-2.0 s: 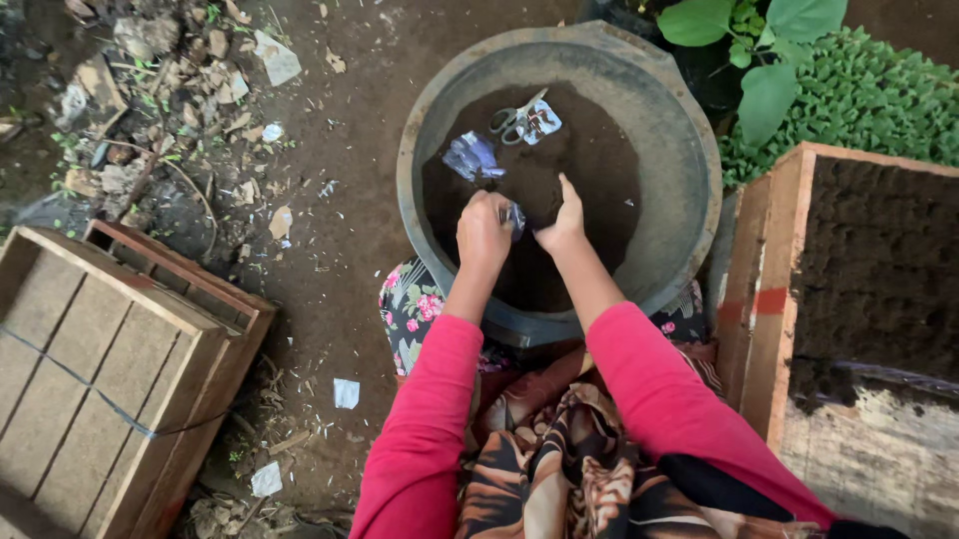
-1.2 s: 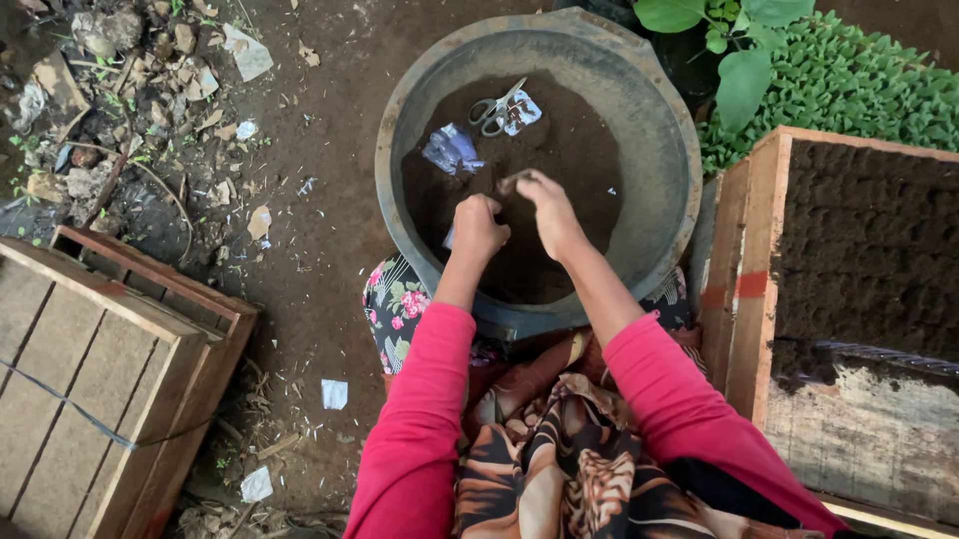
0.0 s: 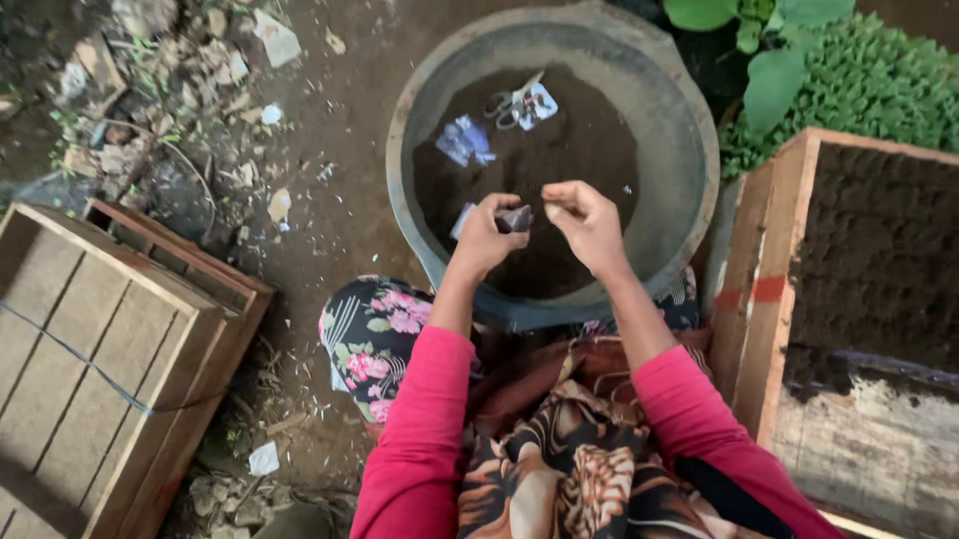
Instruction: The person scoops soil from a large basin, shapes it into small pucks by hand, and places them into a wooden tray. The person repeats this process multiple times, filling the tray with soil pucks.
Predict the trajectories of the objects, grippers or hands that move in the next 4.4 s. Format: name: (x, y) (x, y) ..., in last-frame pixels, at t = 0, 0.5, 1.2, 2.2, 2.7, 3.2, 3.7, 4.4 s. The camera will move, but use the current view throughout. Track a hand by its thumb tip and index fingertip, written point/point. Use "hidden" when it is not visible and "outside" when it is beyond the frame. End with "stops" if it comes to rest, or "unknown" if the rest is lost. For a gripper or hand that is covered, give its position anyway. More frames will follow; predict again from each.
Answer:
small scissors: (511, 105) (511, 105) (511, 105) (515, 99) (592, 201) (566, 240) (571, 240) (612, 190)
small plastic seedling bag: (512, 220) (523, 218) (514, 216) (506, 213) (522, 195) (559, 198) (575, 202) (625, 226)
left hand: (530, 238)/(519, 200) (512, 234)/(511, 175) (529, 228)/(529, 201) (522, 216)/(507, 204) (541, 205)/(533, 184) (584, 209)/(575, 184) (600, 213)/(592, 190) (620, 248)/(623, 192)
right hand: (551, 209)/(547, 188) (531, 230)/(524, 206) (531, 255)/(529, 242) (495, 109)/(520, 107) (572, 218)/(580, 215) (556, 277)/(572, 249) (566, 269)/(580, 255) (626, 256)/(638, 194)

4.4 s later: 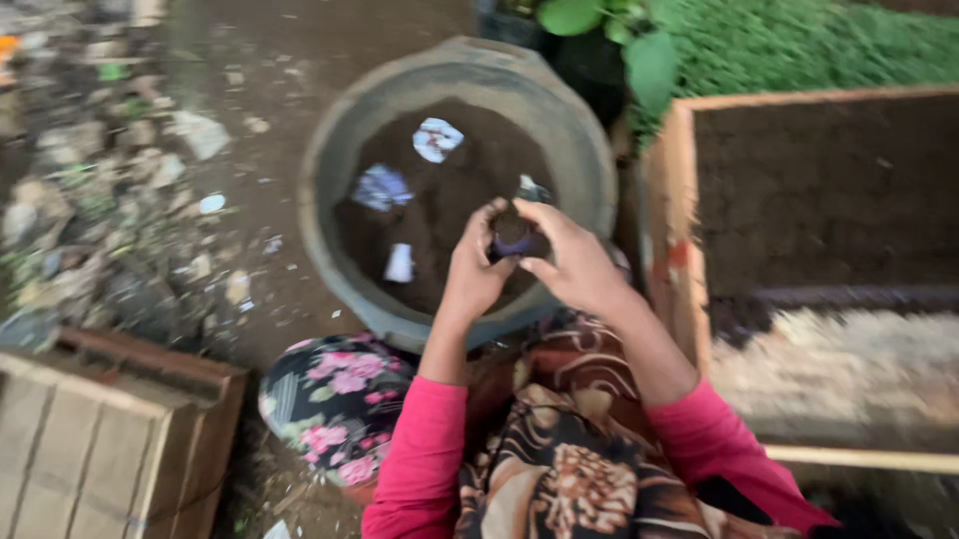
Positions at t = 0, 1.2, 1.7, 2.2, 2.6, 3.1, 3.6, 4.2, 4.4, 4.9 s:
small plastic seedling bag: hidden (401, 263) (430, 251) (446, 255) (446, 256) (445, 257) (430, 248) (430, 239) (425, 235) (435, 230)
left hand: (517, 256)/(505, 205) (402, 257)/(387, 271) (423, 255)/(417, 257) (435, 260)/(432, 257) (432, 260)/(432, 257) (434, 259)/(434, 257) (438, 249)/(436, 253) (432, 244)/(431, 237) (427, 240)/(425, 230) (451, 246)/(439, 237)
right hand: (523, 261)/(515, 204) (776, 298)/(789, 279) (458, 250)/(461, 224) (463, 254)/(468, 228) (482, 241)/(485, 223) (455, 258)/(458, 234) (433, 267)/(435, 248) (447, 185)/(463, 184) (446, 177)/(449, 194) (437, 161)/(434, 164)

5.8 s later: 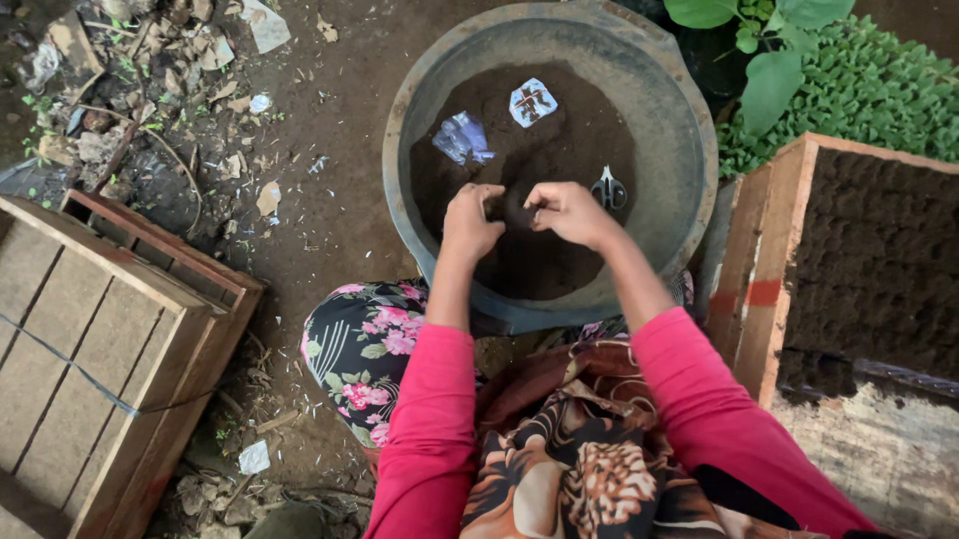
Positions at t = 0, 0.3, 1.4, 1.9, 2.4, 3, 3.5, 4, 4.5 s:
small plastic seedling bag: (502, 210) (538, 220) (866, 382) hidden hidden hidden hidden hidden hidden
small plastic seedling bag: hidden hidden (455, 224) (516, 221) (487, 211) (500, 208) (501, 213) (510, 216) (520, 213)
left hand: (498, 222)/(502, 190) (549, 247)/(549, 208) (448, 224)/(434, 226) (509, 221)/(508, 218) (480, 220)/(470, 213) (497, 219)/(496, 206) (509, 233)/(500, 218) (510, 226)/(506, 212) (544, 235)/(534, 223)
right hand: (537, 217)/(527, 212) (567, 231)/(555, 194) (856, 387)/(863, 376) (529, 239)/(534, 211) (523, 188)/(533, 189) (540, 150)/(520, 155) (532, 141)/(522, 145) (520, 227)/(514, 223) (558, 187)/(548, 181)

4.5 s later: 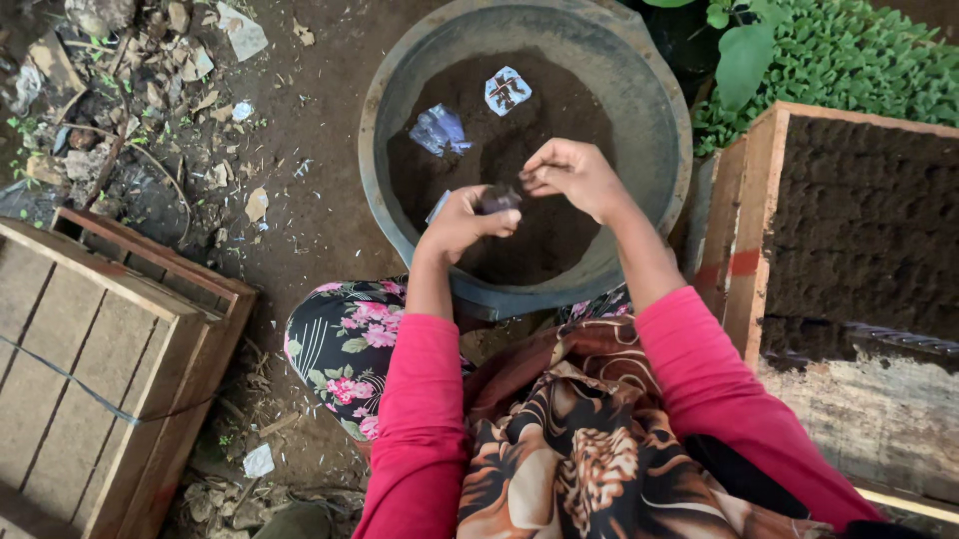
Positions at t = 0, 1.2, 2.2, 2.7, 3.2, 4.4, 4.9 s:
small plastic seedling bag: (499, 201) (589, 201) hidden hidden hidden hidden hidden
small plastic seedling bag: hidden hidden (446, 212) (501, 213) (533, 235) (512, 208) (499, 204)
left hand: (524, 220)/(514, 209) (592, 216)/(584, 150) (455, 206)/(438, 206) (492, 190)/(494, 204) (463, 204)/(461, 199) (498, 211)/(498, 208) (503, 210)/(503, 212)
right hand: (535, 173)/(525, 168) (595, 211)/(591, 177) (767, 253)/(816, 221) (498, 204)/(502, 199) (504, 186)/(506, 191) (527, 198)/(525, 202) (503, 218)/(506, 202)

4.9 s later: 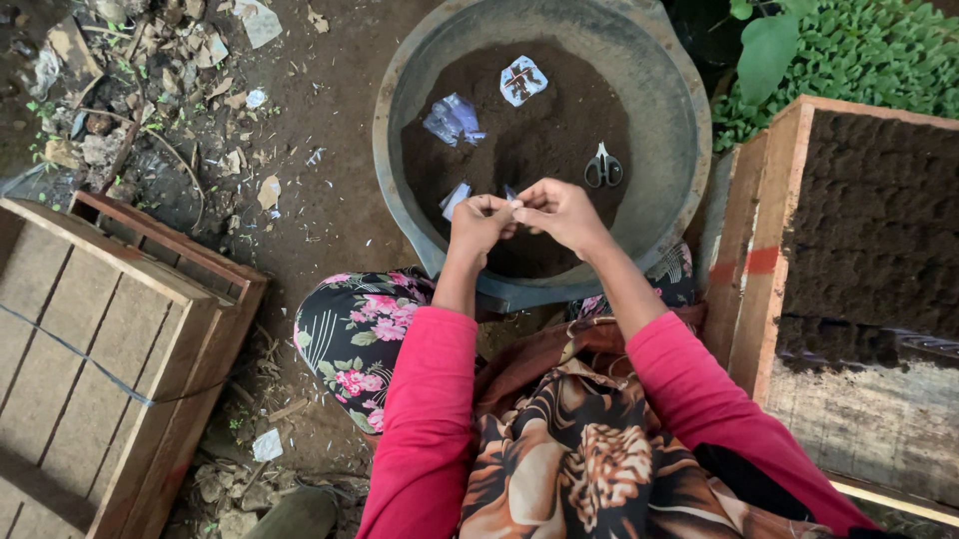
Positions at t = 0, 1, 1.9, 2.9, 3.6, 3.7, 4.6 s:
small plastic seedling bag: (511, 201) (492, 187) (508, 199) (629, 241) (886, 355) hidden hidden
small plastic seedling bag: hidden hidden hidden hidden (451, 205) (455, 204) (509, 203)
left hand: (516, 207)/(515, 209) (493, 198)/(490, 184) (505, 213)/(505, 202) (629, 250)/(640, 188) (432, 193)/(430, 202) (448, 196)/(439, 198) (500, 199)/(502, 195)
right hand: (515, 215)/(519, 199) (537, 130)/(520, 136) (515, 183)/(512, 179) (650, 253)/(659, 221) (906, 374)/(900, 387) (912, 346)/(922, 335) (546, 209)/(548, 204)

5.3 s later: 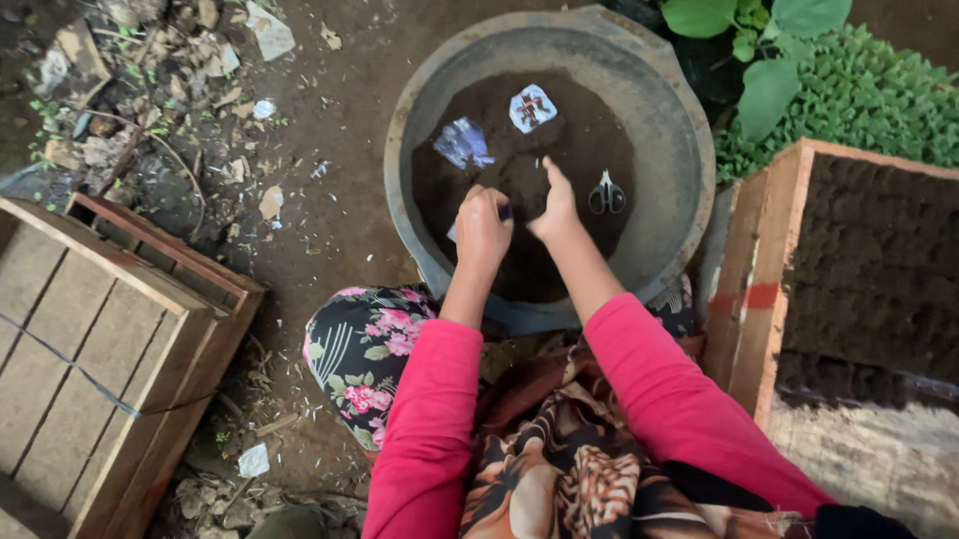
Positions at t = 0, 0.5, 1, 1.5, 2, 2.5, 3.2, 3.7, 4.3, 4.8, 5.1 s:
small plastic seedling bag: (503, 213) (508, 216) (519, 220) (546, 233) (744, 280) (919, 392) hidden hidden hidden hidden hidden
small plastic seedling bag: hidden hidden hidden hidden hidden (456, 226) (464, 225) (520, 230) (492, 217) (506, 217) (503, 217)
left hand: (503, 219)/(504, 207) (517, 232)/(504, 223) (510, 235)/(509, 220) (554, 255)/(551, 230) (570, 248)/(571, 218) (455, 224)/(454, 224) (453, 219)/(455, 213) (512, 211)/(515, 222) (488, 223)/(491, 221) (508, 235)/(504, 224) (512, 237)/(503, 228)
right hand: (535, 150)/(520, 158) (542, 138)/(527, 146) (523, 234)/(519, 226) (576, 228)/(567, 219) (728, 285)/(749, 255) (913, 403)/(919, 401) (857, 294)/(879, 276) (523, 218)/(522, 213) (519, 171)/(520, 186) (544, 148)/(526, 154) (535, 154)/(520, 157)

